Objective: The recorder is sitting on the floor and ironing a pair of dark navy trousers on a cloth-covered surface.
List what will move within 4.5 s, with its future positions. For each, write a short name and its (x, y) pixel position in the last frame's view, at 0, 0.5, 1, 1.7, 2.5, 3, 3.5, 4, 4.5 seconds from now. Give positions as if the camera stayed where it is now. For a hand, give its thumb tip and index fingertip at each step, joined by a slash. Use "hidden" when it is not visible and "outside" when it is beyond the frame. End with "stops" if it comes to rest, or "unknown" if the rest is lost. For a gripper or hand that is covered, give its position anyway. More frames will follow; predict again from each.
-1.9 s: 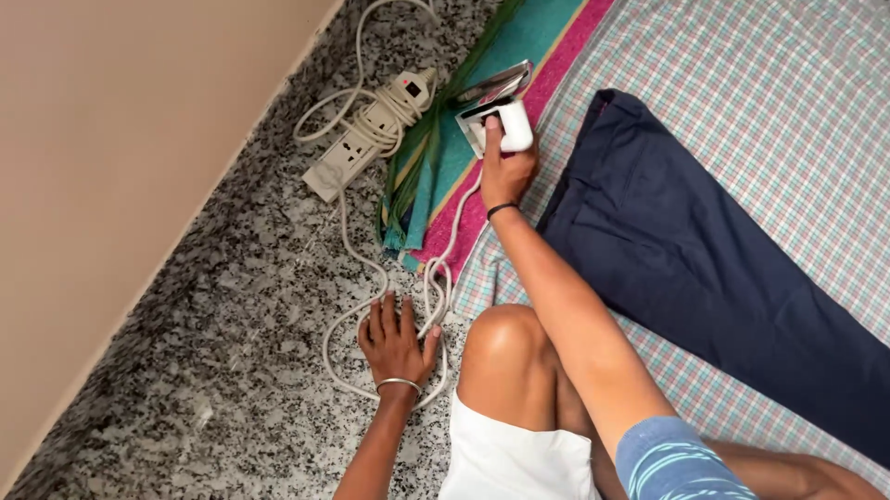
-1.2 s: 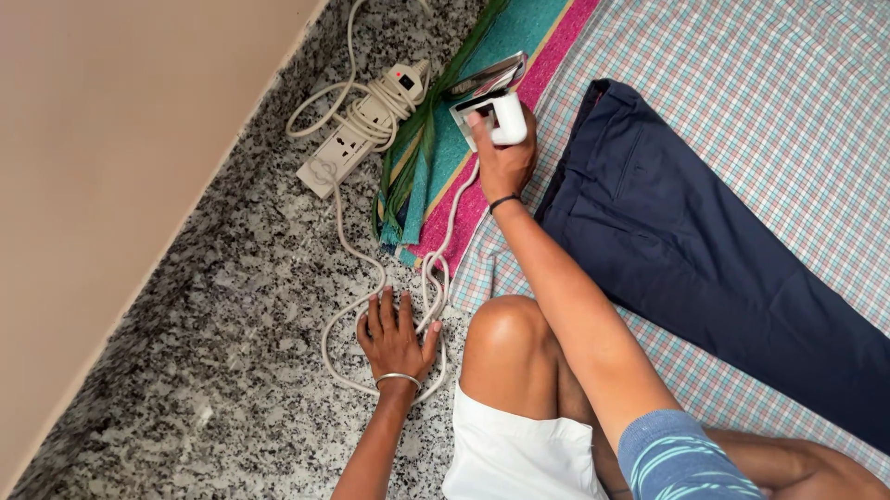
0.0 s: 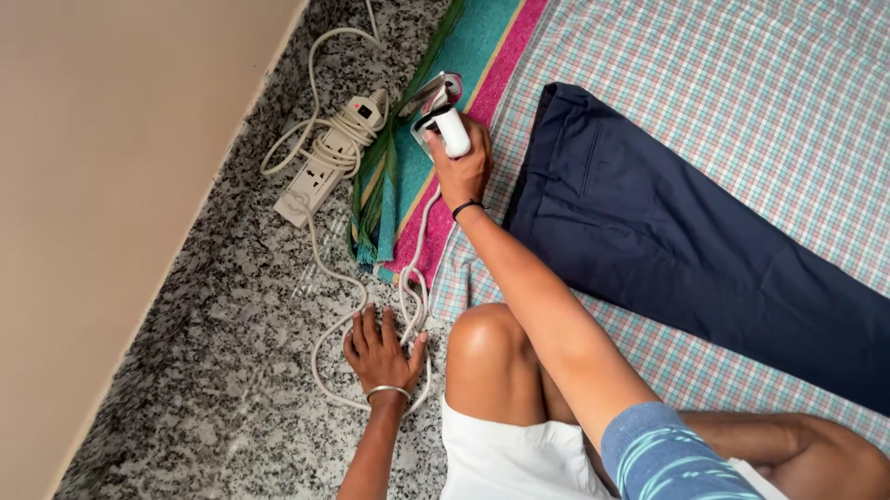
white electric iron with cord: (441, 121) (502, 150) stops
dark navy trousers: (681, 243) (681, 243) (629, 268) (711, 303) (677, 289) (642, 274) (641, 273) (664, 288) (666, 290)
left hand: (423, 334)/(386, 311) (362, 350)/(357, 328) (626, 360)/(657, 314) (620, 334)/(662, 312) (691, 252)/(685, 216) (602, 182)/(632, 135) (683, 247)/(720, 218) (702, 291)/(702, 235) (716, 316)/(711, 242)
right hand: (431, 134)/(458, 117) (753, 333)/(757, 327) (865, 424)/(863, 437) outside (770, 354)/(769, 351) (707, 341)/(748, 315) (763, 336)/(776, 328) outside outside

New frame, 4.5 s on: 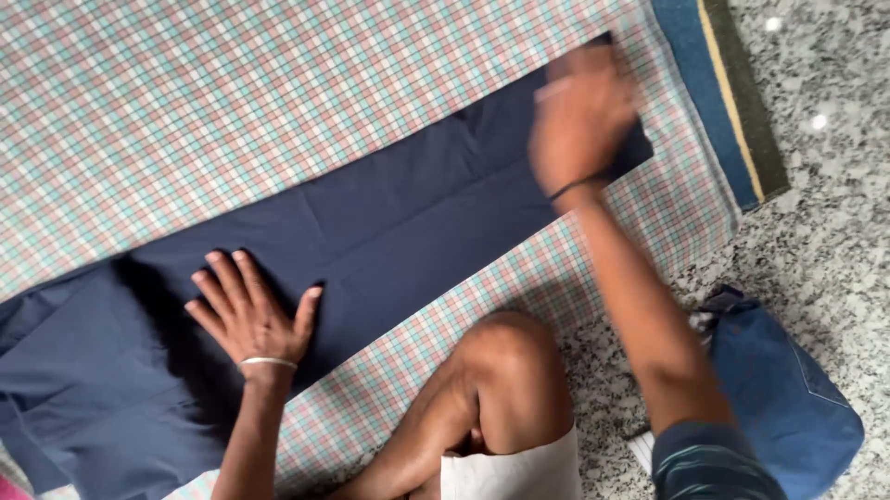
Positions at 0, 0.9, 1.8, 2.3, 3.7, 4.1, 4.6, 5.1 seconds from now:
dark navy trousers: (313, 264) (313, 264) (313, 264) (295, 344) (355, 298) stops
left hand: (315, 290)/(233, 257) (379, 267)/(302, 235) (199, 339)/(138, 364) (176, 390)/(173, 408) (379, 288)/(306, 246) (378, 286)/(286, 250) (459, 277)/(384, 220) (573, 235)/(527, 139)
right hand: (535, 117)/(542, 90) (542, 105)/(561, 39) (380, 246)/(371, 224) (207, 348)/(158, 331) (472, 224)/(486, 158) (600, 141)/(628, 79) (589, 140)/(614, 76) (570, 174)/(588, 113)

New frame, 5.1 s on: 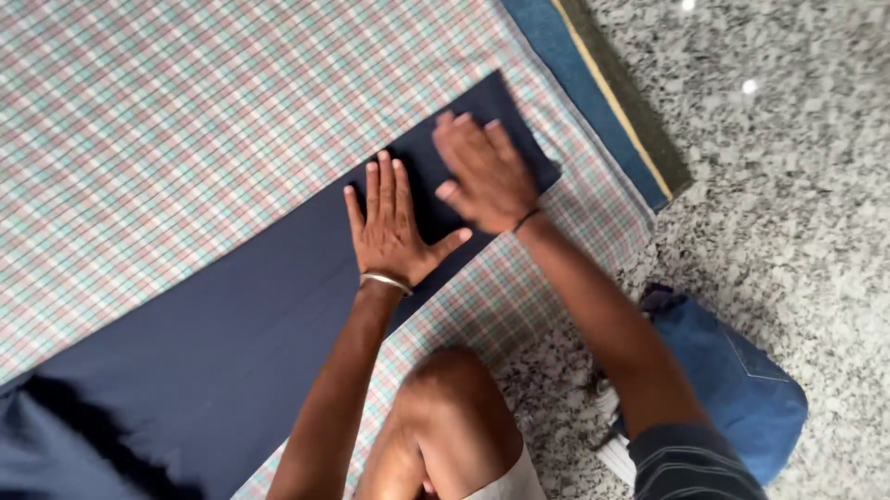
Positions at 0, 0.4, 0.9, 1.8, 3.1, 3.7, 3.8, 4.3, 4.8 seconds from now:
left hand: (457, 246)/(392, 170) (500, 291)/(480, 224) (442, 231)/(417, 184) (492, 240)/(460, 167) outside outside outside (194, 442)/(130, 424) (179, 450)/(134, 424)
right hand: (439, 192)/(440, 136) (507, 126)/(509, 78) (526, 153)/(534, 132) (485, 180)/(481, 133) outside (208, 405)/(242, 395) (247, 385)/(269, 379) (163, 350)/(195, 333) (238, 455)/(258, 434)

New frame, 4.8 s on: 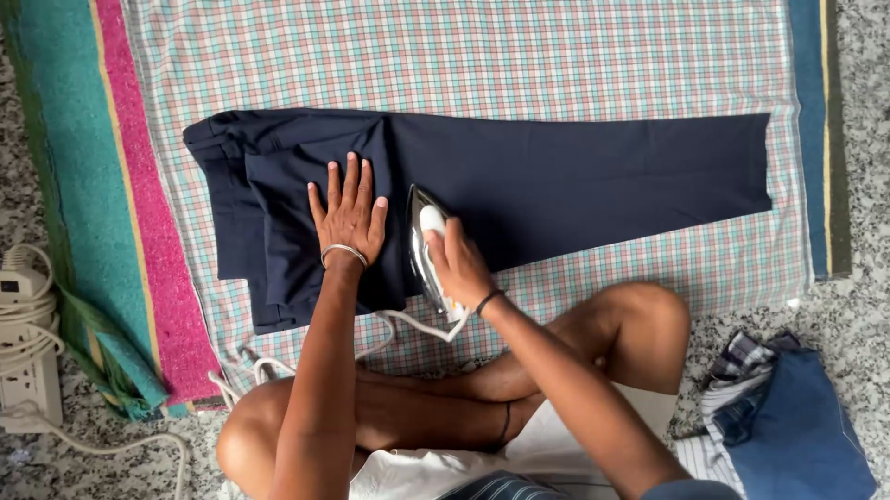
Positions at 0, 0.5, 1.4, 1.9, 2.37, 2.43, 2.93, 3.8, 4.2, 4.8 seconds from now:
white electric iron with cord: (437, 256) (414, 173) (460, 201) (668, 179) (522, 193) (527, 194) (725, 165) (700, 163) (703, 164) (656, 189)
left hand: (382, 199)/(363, 161) (378, 196)/(362, 159) (378, 189)/(364, 149) (377, 190)/(359, 152) (380, 194)/(364, 155) (380, 191)/(363, 153) (383, 188)/(359, 150) (348, 344)/(343, 333) unknown
right hand: (427, 229)/(440, 227) (402, 141)/(421, 141) (441, 185)/(452, 184) (682, 147)/(686, 160) (513, 174)/(524, 167) (517, 170)/(529, 160) (748, 129)/(749, 141) (711, 126)/(718, 135) (717, 127)/(724, 137) (666, 166)/(674, 168)

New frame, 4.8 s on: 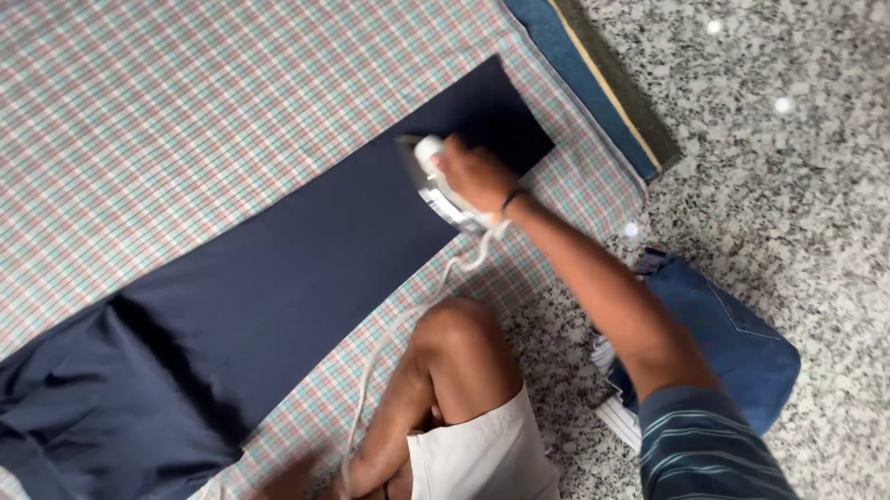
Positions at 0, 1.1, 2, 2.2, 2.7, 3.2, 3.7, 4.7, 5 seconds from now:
white electric iron with cord: (445, 182) (540, 94) (325, 262) (317, 240) (515, 92) (445, 176) (285, 355) (236, 338) (222, 335)
dark navy trousers: (243, 312) (243, 312) (243, 312) (243, 312) (243, 312) (243, 312) (243, 312) (243, 312) (266, 338)
right hand: (437, 159)/(451, 152) (539, 50)/(552, 58) (279, 259)/(301, 245) (270, 239)/(285, 224) (512, 46)/(523, 50) (437, 160)/(454, 151) (253, 349)/(271, 332) (186, 321)/(215, 308) (175, 323)/(204, 305)

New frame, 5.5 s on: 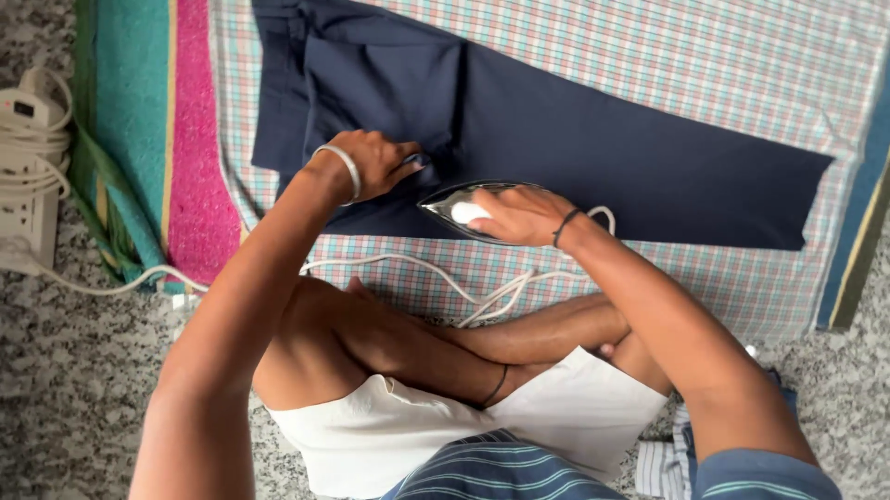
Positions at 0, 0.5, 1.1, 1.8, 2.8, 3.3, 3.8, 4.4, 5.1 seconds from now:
white electric iron with cord: (484, 212) (406, 227) (390, 229) (370, 225) (296, 230) (380, 246) (388, 239) (398, 222) (416, 202)
dark navy trousers: (494, 132) (488, 150) (508, 159) (506, 164) (494, 162) (494, 162) (503, 154) (510, 145) (517, 124)
left hand: (416, 163)/(411, 149) (355, 187)/(350, 142) (306, 222)/(298, 216) (321, 221)/(306, 223) (262, 270)/(249, 269) (278, 252)/(278, 258) (320, 215)/(298, 217) (324, 207)/(305, 213) (324, 201)/(303, 210)
right hand: (475, 220)/(488, 206) (382, 240)/(396, 218) (366, 232)/(384, 212) (352, 224)/(365, 203) (280, 242)/(302, 219) (358, 257)/(372, 233) (367, 243)/(389, 223) (387, 227)/(406, 211) (405, 213)/(421, 194)

